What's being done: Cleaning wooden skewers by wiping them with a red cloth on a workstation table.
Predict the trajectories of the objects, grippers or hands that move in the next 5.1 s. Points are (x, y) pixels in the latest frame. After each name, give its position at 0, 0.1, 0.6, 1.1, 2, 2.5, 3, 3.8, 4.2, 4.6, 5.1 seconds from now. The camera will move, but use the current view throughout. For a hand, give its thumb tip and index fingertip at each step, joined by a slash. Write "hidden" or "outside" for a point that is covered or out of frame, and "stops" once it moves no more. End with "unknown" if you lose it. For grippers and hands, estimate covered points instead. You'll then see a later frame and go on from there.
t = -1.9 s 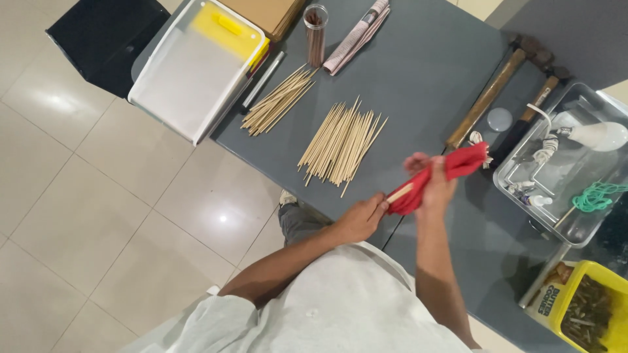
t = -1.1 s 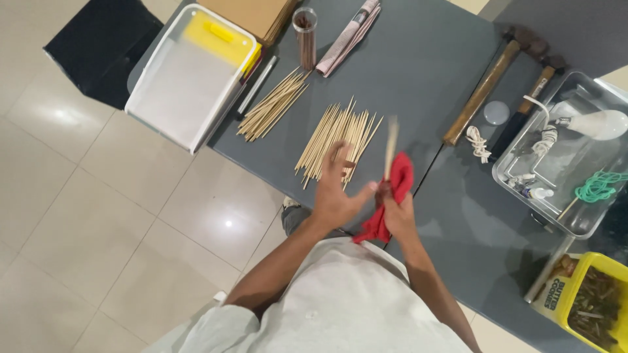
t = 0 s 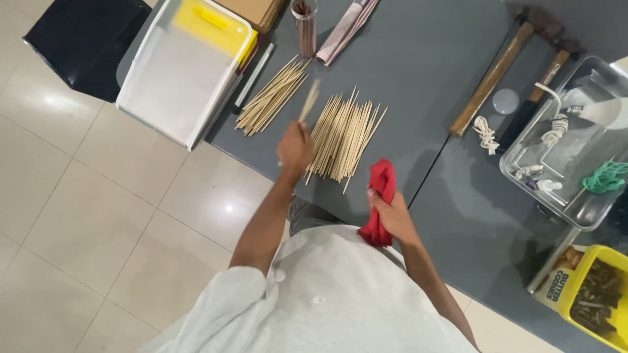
red cloth: (380, 201) (383, 202) (377, 186) (378, 186) (399, 200) (403, 188) (400, 188) (396, 144) (363, 145) (301, 156) (269, 159)
small bunch of wooden skewers: (302, 118) (285, 122) hidden hidden hidden hidden hidden hidden hidden hidden hidden
small bunch of wooden skewers: hidden hidden hidden hidden hidden (339, 123) (344, 139) (398, 134) (312, 98) (284, 91) (200, 78)
left hand: (304, 125)/(303, 128) (288, 125)/(284, 124) (290, 100)/(268, 75) (342, 157)/(330, 139) (338, 147)/(336, 145) (341, 145)/(335, 146) (337, 152)/(333, 152) (367, 162)/(368, 160) (309, 134)/(320, 142) (287, 127)/(299, 120) (215, 83)/(222, 96)
right hand: (370, 192)/(367, 194) (375, 188)/(372, 189) (371, 174)/(369, 174) (371, 175)/(370, 179) (391, 187)/(390, 192) (399, 170)/(398, 176) (403, 170)/(399, 170) (394, 128)/(384, 135) (385, 120)/(373, 119) (295, 138)/(297, 130) (286, 134)/(274, 130)

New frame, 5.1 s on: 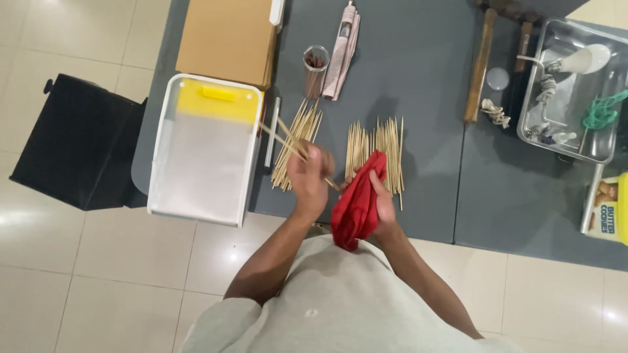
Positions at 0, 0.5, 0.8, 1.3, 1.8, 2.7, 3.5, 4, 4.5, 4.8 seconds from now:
red cloth: (359, 202) (372, 200) (414, 211) (412, 210) (411, 221) (431, 231) (481, 214) (474, 212) (509, 210) (503, 213)
small bunch of wooden skewers: (297, 150) (339, 127) (308, 137) (314, 148) hidden hidden hidden hidden hidden hidden
wooden skewer: hidden hidden hidden hidden hidden hidden hidden (367, 188) (548, 192) (520, 216)
left hand: (317, 150)/(322, 160) (340, 152)/(332, 153) (297, 153)/(291, 149) (315, 162)/(301, 142) (314, 142)/(296, 121) (317, 152)/(297, 133) (371, 177)/(367, 180) (369, 173)/(361, 174) (505, 202)/(510, 188) (481, 218)/(485, 212)
right hand: (369, 173)/(354, 173) (398, 175)/(381, 174) (440, 193)/(426, 190) (429, 191)/(417, 191) (426, 202)/(416, 201) (443, 214)/(434, 213) (483, 196)/(472, 196) (476, 194)/(464, 195) (511, 197)/(498, 185) (511, 199)/(495, 194)

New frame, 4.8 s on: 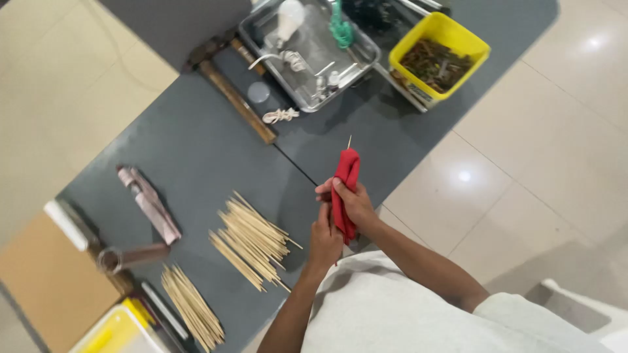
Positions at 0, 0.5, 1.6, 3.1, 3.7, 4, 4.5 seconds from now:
red cloth: (344, 193) (340, 234) (302, 270) (343, 210) (322, 229) (274, 233) (309, 223)
wooden skewer: (343, 196) (320, 226) (177, 273) (182, 305) stops
pair of wooden skewers: hidden hidden hidden hidden (230, 265) (263, 223) (261, 256)
left hand: (333, 215)/(335, 205) (311, 234)/(317, 239) (213, 268)/(223, 268) (245, 262)/(244, 264) (241, 255)/(237, 258) (268, 243)/(262, 230) (269, 267)/(279, 267)
right hand: (336, 181)/(326, 186) (336, 213)/(325, 213) (288, 270)/(291, 267) (328, 202)/(330, 204) (307, 214)/(311, 216) (272, 231)/(261, 223) (303, 207)/(294, 205)

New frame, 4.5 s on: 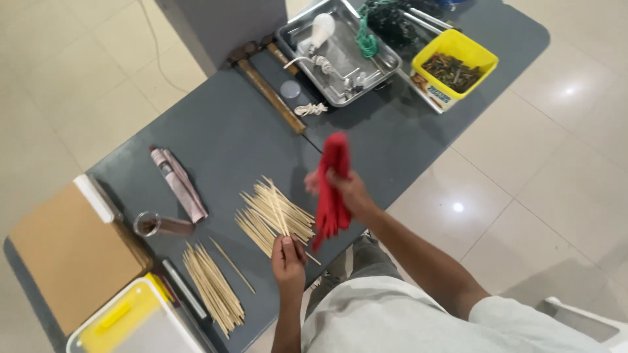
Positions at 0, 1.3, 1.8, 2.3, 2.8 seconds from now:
red cloth: (333, 188) (331, 239) (332, 246) (425, 242) (362, 187)
pair of wooden skewers: (283, 226) (284, 189) (253, 215) (225, 239) (200, 260)
left hand: (291, 235)/(299, 236) (288, 195)/(298, 202) unknown
right hand: (328, 172)/(318, 173) (321, 225)/(316, 223) (320, 232)/(319, 229) (434, 272)/(400, 248) (387, 188)/(362, 186)

